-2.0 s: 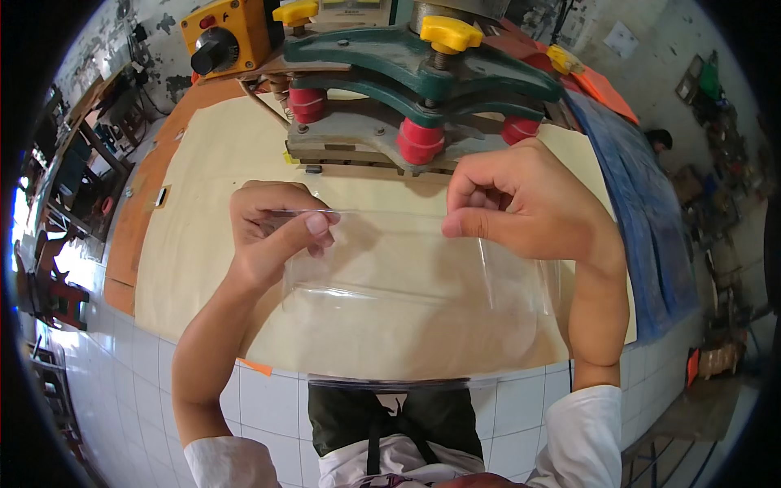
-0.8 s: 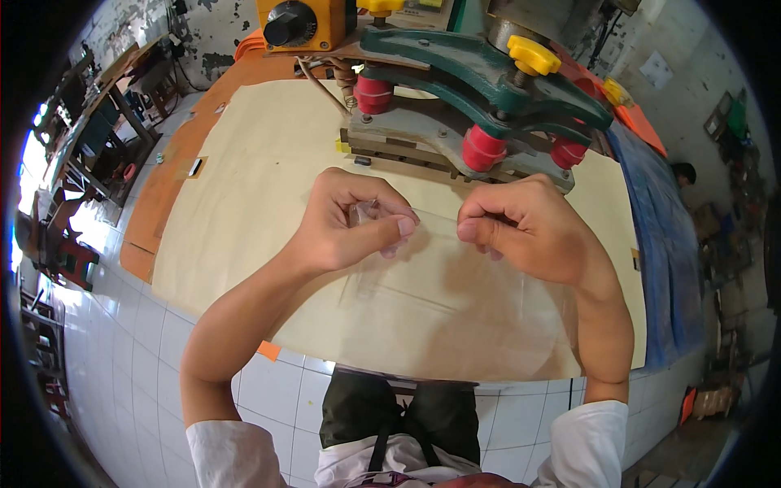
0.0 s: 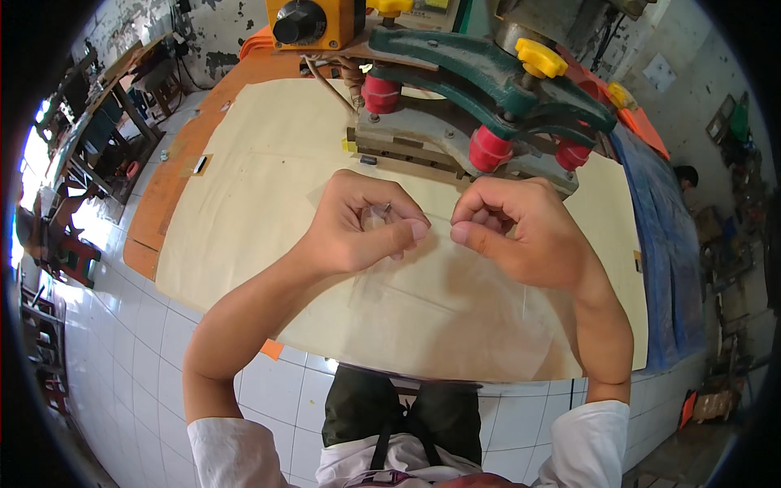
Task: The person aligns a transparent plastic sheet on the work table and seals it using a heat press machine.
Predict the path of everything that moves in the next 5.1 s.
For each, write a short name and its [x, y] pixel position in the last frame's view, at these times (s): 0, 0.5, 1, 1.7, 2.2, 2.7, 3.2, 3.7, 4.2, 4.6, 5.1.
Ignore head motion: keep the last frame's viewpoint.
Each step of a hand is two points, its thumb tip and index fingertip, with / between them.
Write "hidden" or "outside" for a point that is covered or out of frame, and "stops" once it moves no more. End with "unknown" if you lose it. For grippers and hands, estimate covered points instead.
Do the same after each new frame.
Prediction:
transparent plastic sheet: [437, 300] [434, 297] [438, 291] [441, 287] [443, 282] [446, 281] [453, 276] [460, 275] [470, 276] [466, 270] [452, 275]
left hand: [414, 231]/[418, 231] [404, 216]/[405, 219] [369, 193]/[371, 192] [339, 173]/[344, 173] [333, 171]/[337, 170] [325, 166]/[332, 164] [305, 156]/[311, 157] [296, 150]/[305, 153] [294, 150]/[304, 150] [297, 148]/[303, 150] [338, 175]/[344, 176]
right hand: [465, 230]/[461, 224] [472, 242]/[475, 234] [497, 231]/[492, 232] [528, 245]/[526, 226] [536, 214]/[537, 224] [545, 213]/[540, 218] [567, 204]/[572, 222] [597, 227]/[598, 227] [605, 260]/[614, 243] [618, 218]/[608, 223] [601, 236]/[597, 233]

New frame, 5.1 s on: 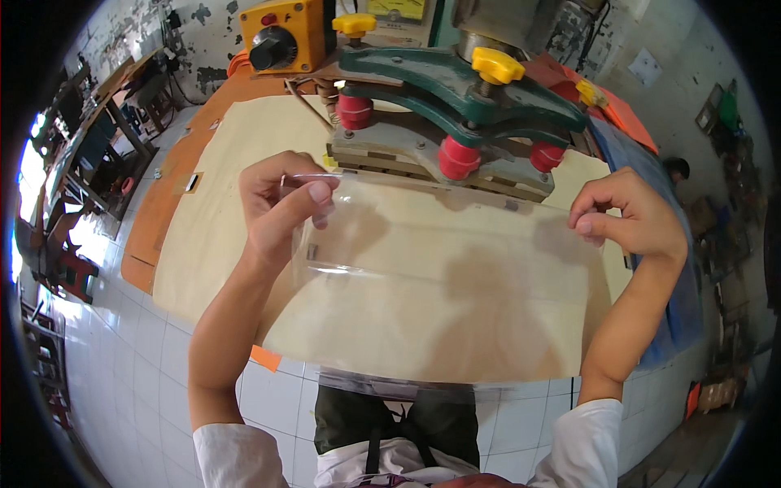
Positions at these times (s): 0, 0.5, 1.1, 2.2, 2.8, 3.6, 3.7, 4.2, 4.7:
transparent plastic sheet: [427, 278] [437, 277] [455, 264] [446, 290] [450, 316] [417, 286] [419, 284] [427, 296] [411, 280]
left hand: [314, 187]/[321, 188] [324, 160]/[325, 163] [266, 228]/[251, 184] [178, 144]/[179, 152] [184, 165]/[175, 176] [248, 186]/[236, 182] [250, 180]/[238, 177] [244, 180]/[232, 181] [271, 169]/[256, 171]
right hand: [580, 233]/[577, 230] [612, 251]/[624, 227] [693, 254]/[697, 264] [664, 233]/[658, 244] [673, 299]/[682, 294] [625, 254]/[627, 244] [625, 249]/[627, 237] [637, 250]/[640, 237] [633, 244]/[637, 236]

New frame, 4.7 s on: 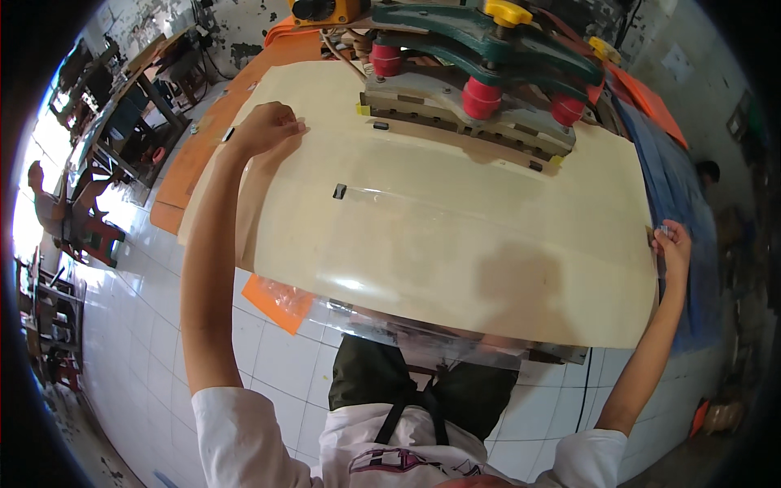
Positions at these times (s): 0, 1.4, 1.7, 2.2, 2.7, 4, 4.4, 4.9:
transparent plastic sheet: [433, 238] [449, 231] [459, 243] stops
left hand: [303, 126]/[289, 128] [474, 264]/[471, 211] [484, 282]/[481, 224] [486, 281]/[483, 221] [465, 234]/[461, 200] [395, 234]/[389, 200] [389, 229]/[376, 193] [387, 227]/[371, 187]
right hand: [656, 229]/[661, 222] [661, 245]/[670, 220] [687, 237]/[702, 222] [594, 278]/[607, 193] [558, 252]/[564, 230] [553, 254]/[554, 239] [549, 256]/[546, 240] [535, 273]/[535, 236]

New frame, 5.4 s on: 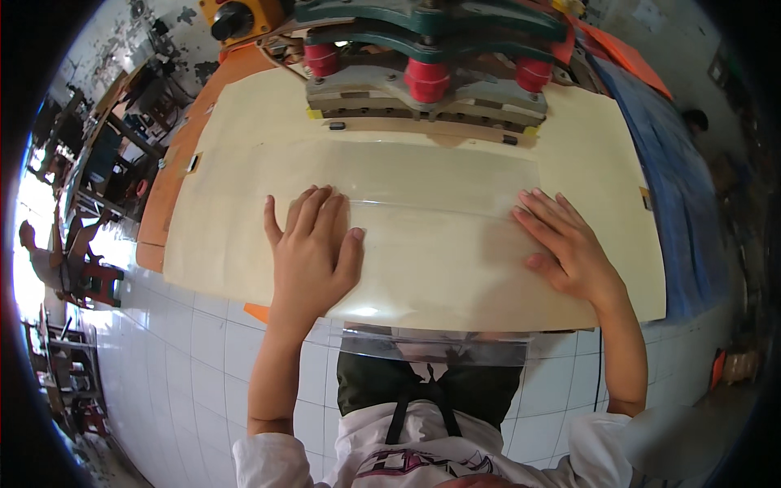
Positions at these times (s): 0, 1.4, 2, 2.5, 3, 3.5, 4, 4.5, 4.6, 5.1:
left hand: [353, 232]/[339, 198] [216, 176]/[206, 173] [215, 164]/[215, 165] [493, 228]/[511, 214] [468, 276]/[492, 233] [462, 248]/[450, 187] [483, 242]/[474, 183] [496, 244]/[493, 186] [497, 247]/[494, 188] [378, 206]/[363, 151]
right hand: [522, 262]/[518, 213] [523, 261]/[519, 211] [521, 259]/[517, 211] [525, 257]/[519, 210] [519, 262]/[518, 207] [522, 258]/[525, 204] [527, 250]/[540, 191] [531, 244]/[538, 194] [530, 245]/[532, 200] [529, 244]/[530, 207]

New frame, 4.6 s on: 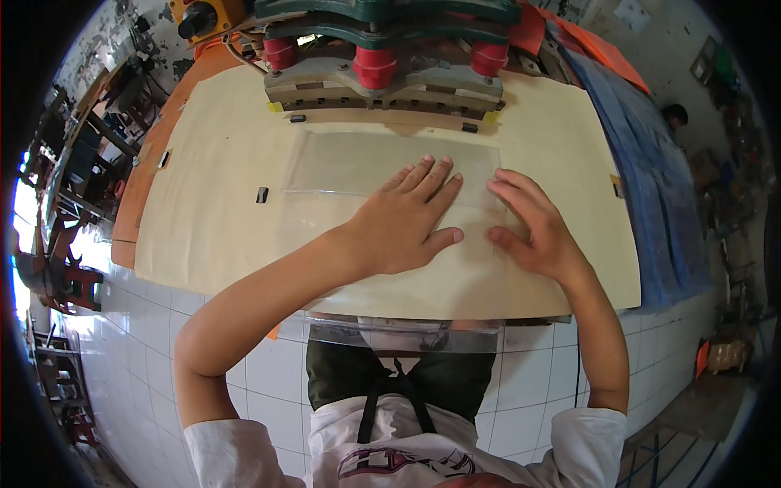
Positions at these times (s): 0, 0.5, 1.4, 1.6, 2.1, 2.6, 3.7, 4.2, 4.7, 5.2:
transparent plastic sheet: [397, 226] [394, 228] [399, 226] [398, 228] [395, 227] [404, 229] [447, 256] [495, 290] [704, 196] [670, 156]
left hand: [456, 234]/[453, 175] [334, 194]/[321, 141] [335, 196]/[318, 146] [335, 197]/[319, 150] [341, 195]/[323, 151] [347, 196]/[326, 148] [367, 216]/[373, 214] [371, 275]/[389, 236] [373, 271]/[388, 245] [372, 285]/[380, 265]
right hand: [491, 233]/[493, 186] [491, 232]/[491, 194] [493, 226]/[500, 187] [494, 222]/[502, 183] [515, 169]/[514, 146] [502, 171]/[498, 165] [560, 275]/[553, 263] [610, 312]/[600, 300] [754, 241]/[745, 228] [717, 137]/[714, 132]

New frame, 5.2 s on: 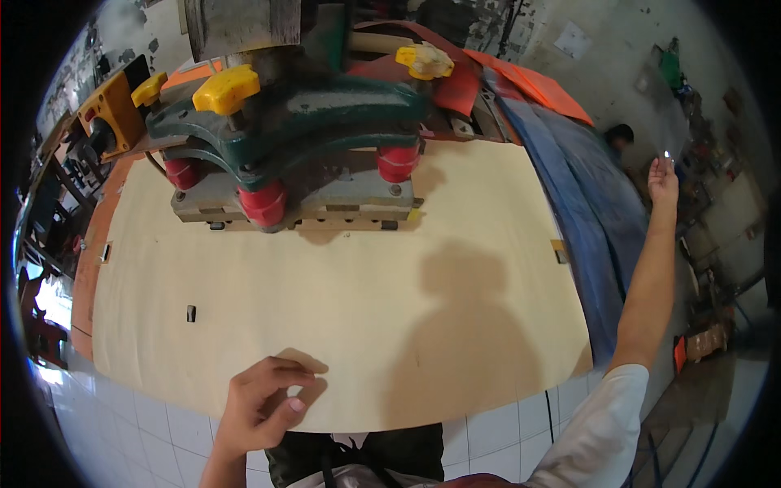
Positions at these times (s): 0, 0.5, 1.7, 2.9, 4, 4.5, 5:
transparent plastic sheet: [616, 189] [594, 195] [603, 208] hidden hidden hidden hidden
left hand: [304, 402]/[310, 381] [314, 418]/[315, 389] [327, 396]/[329, 377] stops
right hand: [666, 158]/[663, 153] [614, 180]/[611, 178] [639, 252]/[646, 243] [633, 283]/[633, 279] [639, 288]/[633, 285] [635, 285]/[632, 276] [635, 288]/[633, 279]

